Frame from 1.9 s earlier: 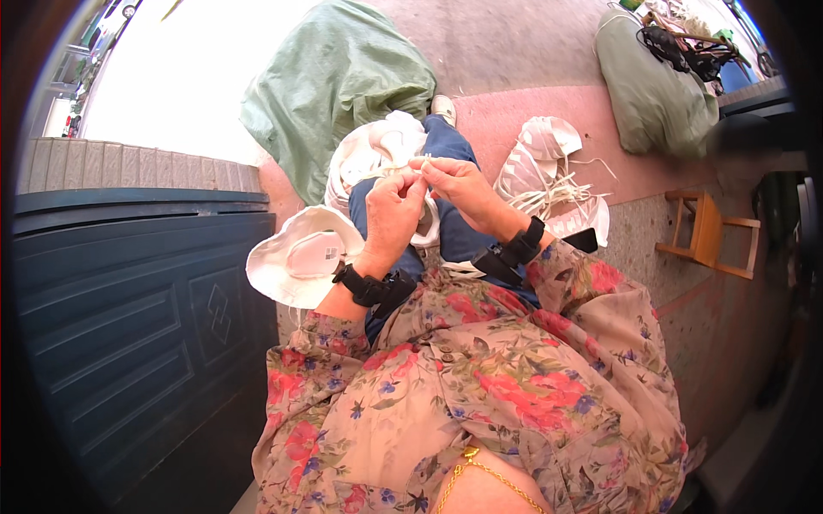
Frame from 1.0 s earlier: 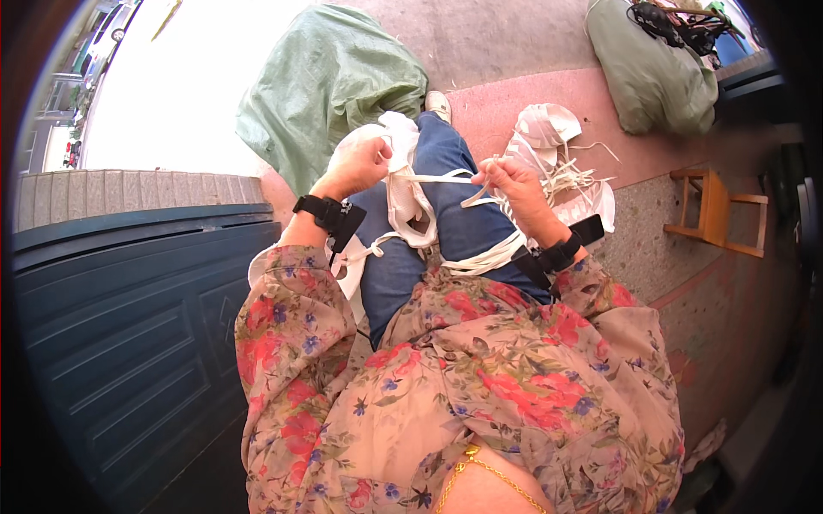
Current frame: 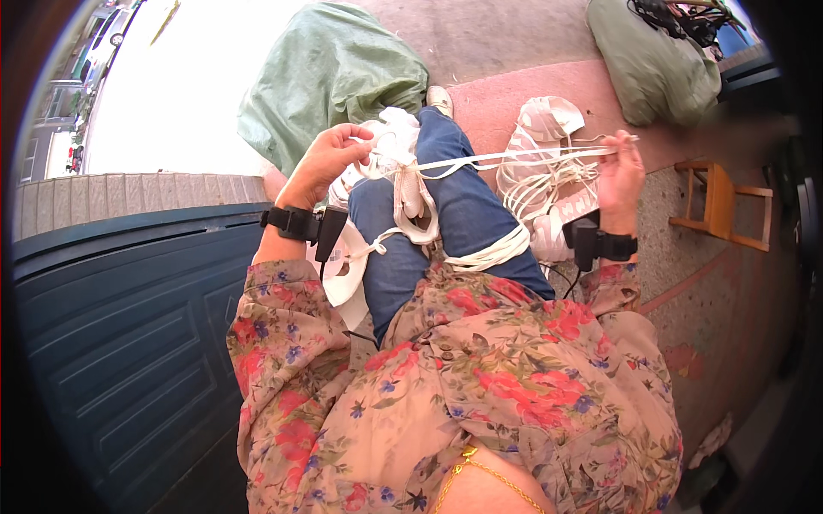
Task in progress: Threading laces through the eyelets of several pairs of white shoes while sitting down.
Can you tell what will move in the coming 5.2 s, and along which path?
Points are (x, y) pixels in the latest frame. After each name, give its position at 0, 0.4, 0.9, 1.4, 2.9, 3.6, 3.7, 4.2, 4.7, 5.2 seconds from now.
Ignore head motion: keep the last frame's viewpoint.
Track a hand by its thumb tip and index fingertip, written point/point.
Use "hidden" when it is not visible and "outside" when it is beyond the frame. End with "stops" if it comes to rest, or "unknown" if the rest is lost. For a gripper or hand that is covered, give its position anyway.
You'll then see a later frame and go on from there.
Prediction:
white shoelace: (508, 158) (577, 161) hidden hidden (401, 163) (400, 160) (400, 160) (406, 159) (402, 168) (426, 152)
left hand: (373, 147)/(376, 137) (397, 147)/(399, 142) (392, 149)/(394, 136) (396, 139)/(394, 140) (377, 184)/(382, 192) (377, 182)/(376, 184) (378, 182)/(378, 183) (395, 184)/(383, 180) (386, 185)/(387, 178) (406, 150)/(409, 135)
right hand: (630, 140)/(622, 134) (758, 164)/(752, 150) unknown

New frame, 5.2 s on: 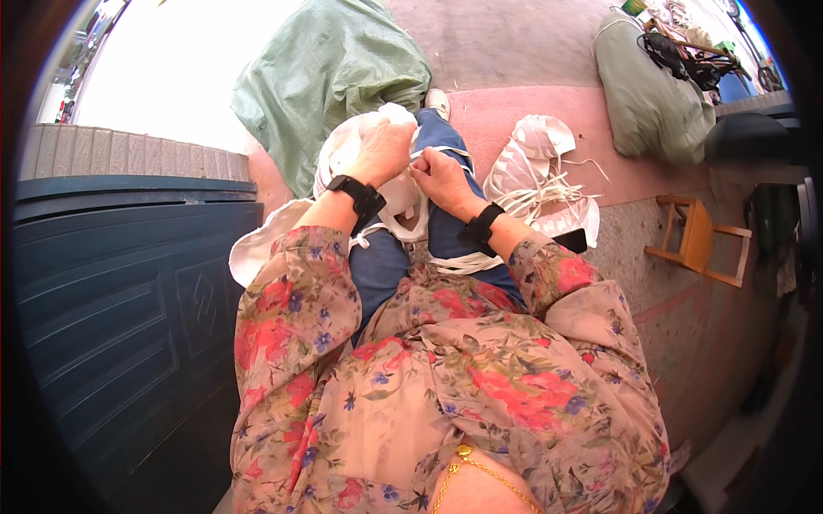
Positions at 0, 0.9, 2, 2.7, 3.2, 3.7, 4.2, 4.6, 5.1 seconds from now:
white shoe upper: (404, 188) (401, 181) (401, 184) (395, 178) (390, 177) (388, 176) (400, 180) (407, 183) (406, 185)
white shoelace: (424, 153) (439, 143) hidden (432, 163) (404, 162) (402, 161) (411, 153) (564, 142) (562, 153)
left hand: (406, 147)/(411, 133) (413, 139)/(408, 118) (398, 148)/(402, 141) (359, 187)/(360, 186) (346, 181)/(341, 182) (354, 184)/(352, 178) (351, 186)/(346, 180) (390, 154)/(392, 145) (400, 149)/(405, 145)
right hand: (415, 170)/(425, 168) (411, 178)/(410, 175) unknown

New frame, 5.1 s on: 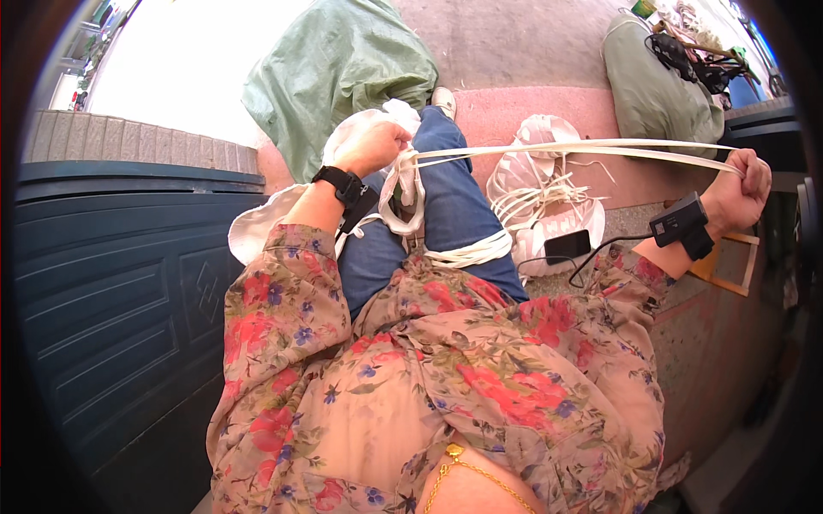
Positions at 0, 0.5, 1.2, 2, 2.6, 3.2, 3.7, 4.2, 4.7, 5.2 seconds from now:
white shoelace: (559, 146) (546, 106) (413, 166) (396, 159) (400, 159) (396, 155) (398, 156) (398, 156) (399, 159) (393, 155)
left hand: (398, 143)/(404, 139) (428, 153)/(429, 147) (352, 157)/(354, 168) (386, 173)/(379, 164) (367, 178)/(373, 185) (367, 181)/(372, 181) (373, 175)/(374, 178) (384, 175)/(376, 176) (381, 183)/(381, 175) (365, 115)/(371, 115)

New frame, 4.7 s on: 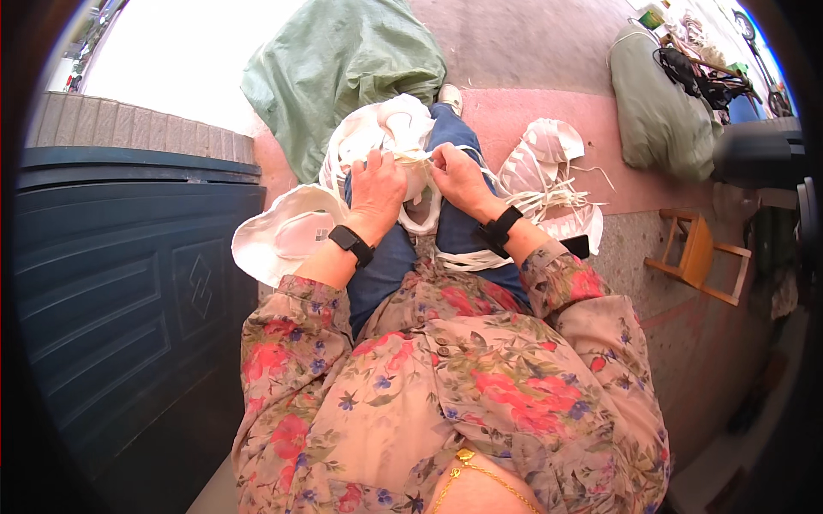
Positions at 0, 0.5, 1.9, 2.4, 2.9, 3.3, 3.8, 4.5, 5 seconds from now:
white shoelace: (414, 157) (412, 153) (430, 157) (430, 157) (430, 157) (430, 157) (429, 163) (427, 158) (436, 161)
left hand: (394, 181)/(395, 172) (393, 110)/(397, 110) (400, 172)/(394, 175) (393, 174)/(389, 177) (400, 182)/(395, 185) (413, 185)/(407, 182) (411, 180)/(406, 167) (418, 179)/(408, 162) (425, 186)/(422, 180)
right hand: (436, 166)/(435, 160) (430, 173)/(428, 169) (405, 187)/(405, 194) (409, 185)/(407, 189) (427, 204)/(425, 208) (425, 209)/(428, 215) (430, 210)/(432, 217) (430, 172)/(431, 170) (445, 149)/(448, 159)

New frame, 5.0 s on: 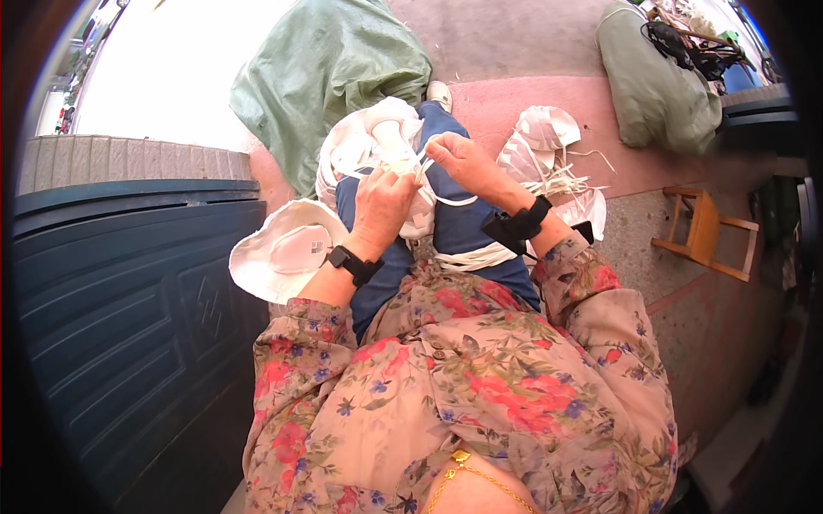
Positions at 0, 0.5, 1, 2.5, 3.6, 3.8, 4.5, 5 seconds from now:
white shoelace: (419, 164) (410, 167) (403, 168) (408, 177) (400, 174) stops
left hand: (413, 190)/(409, 184) (408, 211)/(410, 200) (404, 209)/(406, 198) (176, 256)/(171, 252) (377, 160)/(378, 163) (379, 171)/(379, 173) (378, 168)/(378, 173) (366, 170)/(363, 170)
right hand: (427, 151)/(433, 160) (420, 180)/(416, 178) (412, 183)/(409, 174) (574, 175)/(571, 178) (415, 186)/(422, 164) (416, 185)/(424, 163) (410, 183)/(421, 163) (426, 181)/(435, 187)

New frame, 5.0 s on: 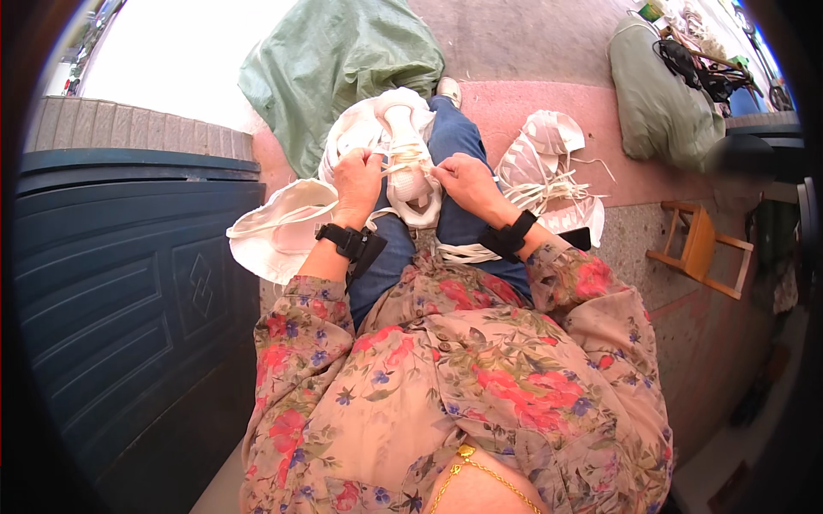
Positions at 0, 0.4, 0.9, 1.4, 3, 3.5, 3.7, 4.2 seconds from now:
white shoelace: (408, 163) (428, 168) (417, 165) (404, 169) (409, 157) (405, 153) (407, 154) (410, 162)
left hand: (377, 155)/(374, 155) (402, 160)/(401, 174) (398, 185)/(385, 173) (376, 194)/(368, 197) (383, 165)/(381, 156) (382, 150)/(378, 150) (381, 153)/(376, 154) (390, 170)/(386, 177)
right hand: (437, 172)/(445, 179) (478, 177)/(484, 176) (468, 193)/(470, 168) (430, 178)/(435, 170) (432, 173)/(442, 179) (421, 176)/(434, 174) (424, 171)/(435, 171) (453, 164)/(454, 160)

